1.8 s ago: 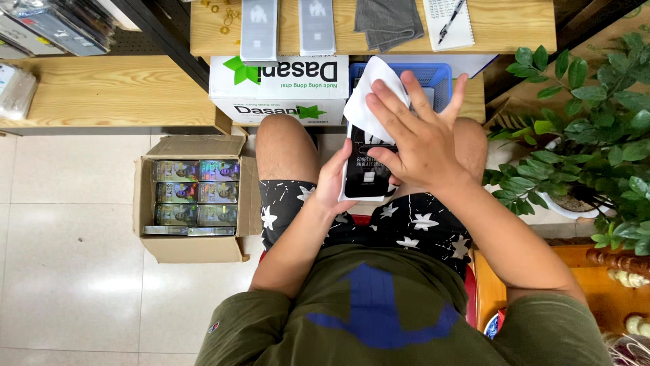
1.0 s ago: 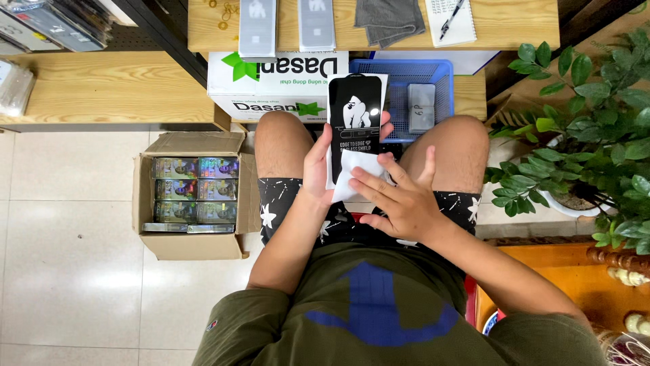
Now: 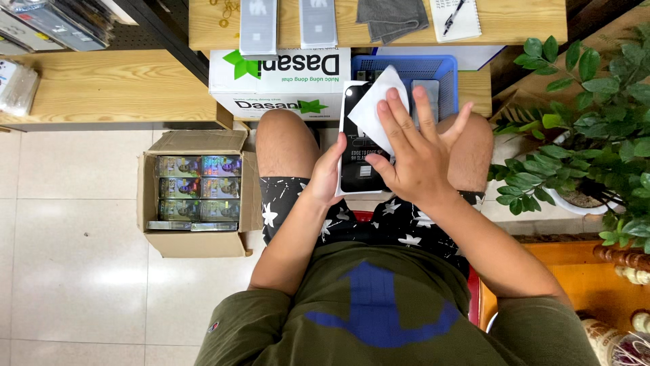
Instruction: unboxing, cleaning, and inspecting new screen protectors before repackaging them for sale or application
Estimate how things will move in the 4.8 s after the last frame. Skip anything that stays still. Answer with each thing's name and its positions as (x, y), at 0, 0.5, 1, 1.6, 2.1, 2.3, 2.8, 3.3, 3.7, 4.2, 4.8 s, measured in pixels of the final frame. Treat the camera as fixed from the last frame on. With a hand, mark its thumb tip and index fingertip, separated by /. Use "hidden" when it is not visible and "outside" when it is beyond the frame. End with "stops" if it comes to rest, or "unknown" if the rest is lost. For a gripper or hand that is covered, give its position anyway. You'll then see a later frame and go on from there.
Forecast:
black glass screen protector: (364, 144) (345, 119) (357, 126) (367, 152) (367, 169) (364, 168) (369, 165) (367, 132) (356, 132) (364, 149) (349, 126)
white translucent sleeve: (345, 137) (343, 127) (353, 131) (354, 134) (353, 143) (353, 147) (356, 150) (365, 142) (358, 137) (346, 147) (351, 132)
white cleaning wipe: (378, 109) (355, 159) (368, 160) (383, 119) (366, 124) (370, 123) (373, 122) (353, 160) (345, 181) (373, 116) (349, 175)
left hand: (343, 134)/(378, 129) (321, 113)/(361, 106) (332, 130)/(365, 121) (354, 144)/(376, 137) (356, 143)/(379, 141) (351, 143)/(374, 141) (343, 131)/(390, 140) (319, 138)/(369, 138) (324, 117)/(378, 127) (341, 137)/(383, 141) (324, 120)/(370, 123)
right hand: (366, 156)/(378, 103) (346, 202)/(357, 162) (359, 194)/(375, 152) (360, 170)/(387, 110) (342, 173)/(365, 115) (353, 169)/(374, 111) (352, 167)/(367, 109) (339, 218)/(336, 166) (340, 235)/(330, 192) (368, 161)/(369, 108) (349, 225)/(343, 182)

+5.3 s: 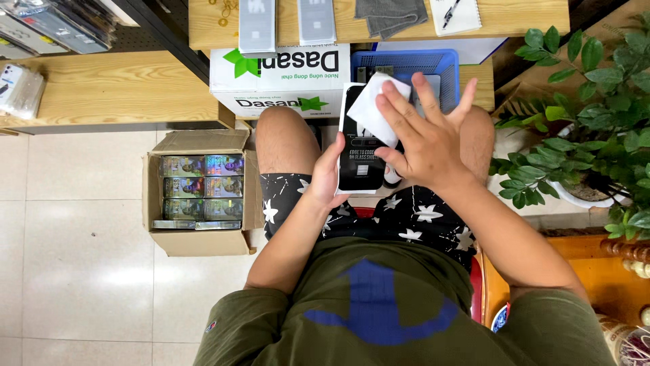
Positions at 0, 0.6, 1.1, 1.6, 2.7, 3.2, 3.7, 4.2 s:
black glass screen protector: (363, 142) (348, 122) (337, 121) (336, 121) (352, 133) (361, 136) (392, 176) (454, 123)
white translucent sleeve: (347, 140) (350, 128) (338, 125) (337, 124) (354, 133) (363, 134) (377, 161) (374, 144)
white cleaning wipe: (376, 108) (357, 142) (353, 165) (355, 167) (382, 172) (388, 174) (387, 223) hidden
left hand: (340, 134)/(378, 134) (321, 123)/(361, 121) (314, 128)/(357, 115) (313, 129)/(344, 108) (323, 128)/(366, 117) (337, 130)/(375, 130) (368, 160)/(403, 171) (374, 135)/(373, 132)
right hand: (372, 149)/(375, 98) (352, 182)/(356, 139) (365, 176)/(351, 171) (369, 172)/(360, 164) (381, 145)/(377, 143) (396, 149)/(394, 120) (427, 185)/(395, 114) (518, 105)/(454, 60)

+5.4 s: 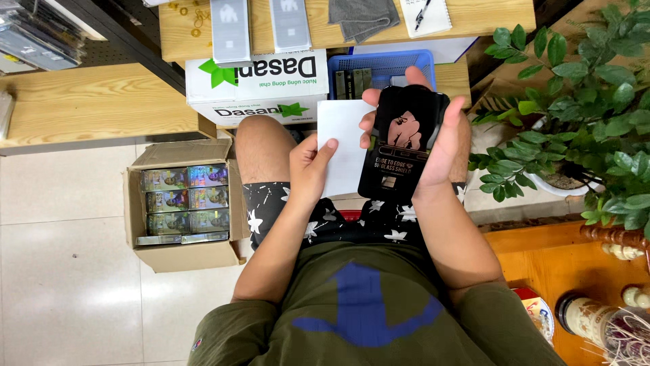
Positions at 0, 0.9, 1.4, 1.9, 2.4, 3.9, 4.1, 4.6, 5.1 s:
black glass screen protector: (402, 144) (400, 141) (401, 153) (400, 156) (396, 152) (410, 163) (455, 126) (424, 120) (420, 119)
white translucent sleeve: (343, 147) (341, 155) (341, 159) (342, 161) (340, 165) (348, 169) (359, 171) (364, 201) (358, 209)
left hand: (334, 139)/(335, 149) (343, 148)/(340, 139) (337, 146)/(339, 152) (341, 148)/(338, 153) (336, 149)/(338, 151) (346, 156)/(342, 160) (350, 160)/(350, 163) (361, 181)/(357, 190) (361, 184)/(338, 193)
right hand: (465, 105)/(408, 75) (453, 82)/(401, 64) (465, 105)/(403, 79) (463, 110)/(405, 86) (454, 110)/(399, 83) (469, 114)/(407, 100) (551, 88)/(492, 45) (489, 66)/(418, 48) (481, 60)/(414, 41)

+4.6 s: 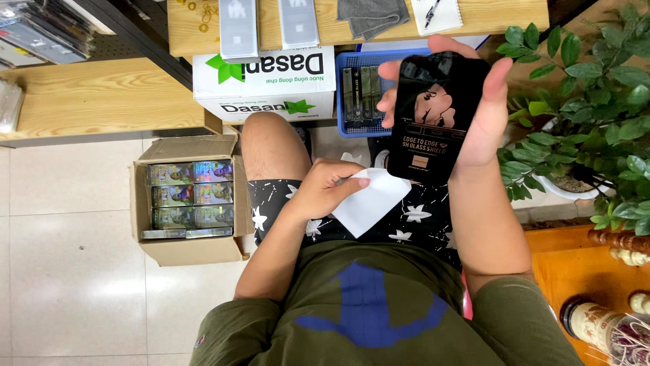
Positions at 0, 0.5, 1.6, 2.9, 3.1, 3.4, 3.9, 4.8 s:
black glass screen protector: (435, 119) (430, 118) (431, 109) (377, 131) (363, 139) (352, 179) (331, 106) (238, 19)
white translucent sleeve: (370, 200) (364, 208) (361, 201) (367, 192) (358, 182) (350, 179) (331, 106) (238, 19)
left hand: (368, 180)/(363, 189) (368, 182)/(344, 191) (367, 178)/(371, 181) (366, 162)/(364, 166) (355, 153)/(353, 157) (349, 145)/(349, 152) (312, 118)/(315, 121) (248, 12)/(217, 10)
right hand: (504, 65)/(431, 45) (495, 59)/(426, 38) (502, 59)/(445, 29) (420, 100)/(375, 87) (387, 127)/(357, 122) (371, 148)/(349, 138) (347, 113)/(348, 119) (322, 120)/(319, 117)

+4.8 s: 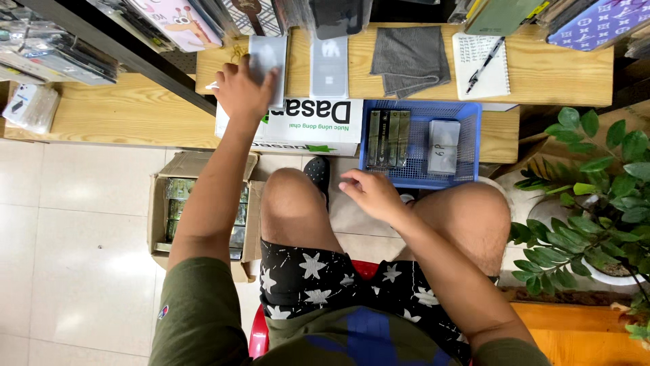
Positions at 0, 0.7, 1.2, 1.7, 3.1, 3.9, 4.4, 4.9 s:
black glass screen protector: (329, 65) (329, 65) (328, 63) (330, 65) (409, 176) (409, 180) (417, 188) (406, 195)
white translucent sleeve: (329, 65) (329, 65) (328, 63) (330, 65) (409, 178) (403, 193) (410, 200) (398, 214)
left hand: (278, 66)/(248, 58) (338, 82)/(306, 74) (327, 83)/(308, 81) (310, 81)/(312, 83) (408, 212)/(405, 213) (403, 222)/(391, 227) (399, 244)/(395, 245) (384, 183)/(425, 202)
right hand: (342, 186)/(340, 178) (341, 193)/(339, 184) (337, 205)/(334, 195) (334, 214)/(331, 202) (434, 170)/(401, 128) (462, 173)/(408, 130) (471, 162)/(432, 126) (457, 157)/(417, 136)

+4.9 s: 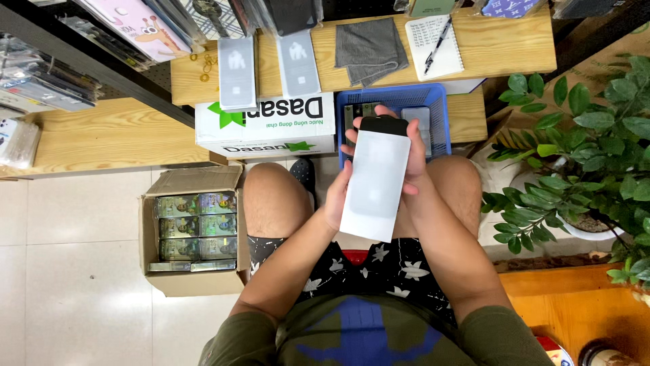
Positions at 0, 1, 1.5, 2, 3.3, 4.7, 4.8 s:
black glass screen protector: (379, 168) (360, 176) (344, 191) (342, 207) (323, 204) (335, 217) (331, 213)
white translucent sleeve: (374, 186) (356, 183) (345, 189) (342, 205) (320, 199) (332, 213) (327, 208)
left hand: (354, 153)/(394, 167) (334, 149)/(380, 162) (319, 167)/(366, 169) (317, 193)/(359, 192) (289, 183)/(345, 185) (301, 202)/(351, 197) (293, 193)/(345, 190)
right hand: (417, 122)/(378, 107) (392, 129)/(361, 122) (390, 124)/(394, 149) (360, 235)/(358, 169) (336, 310)/(321, 265) (327, 302)/(310, 246) (322, 313)/(306, 260)

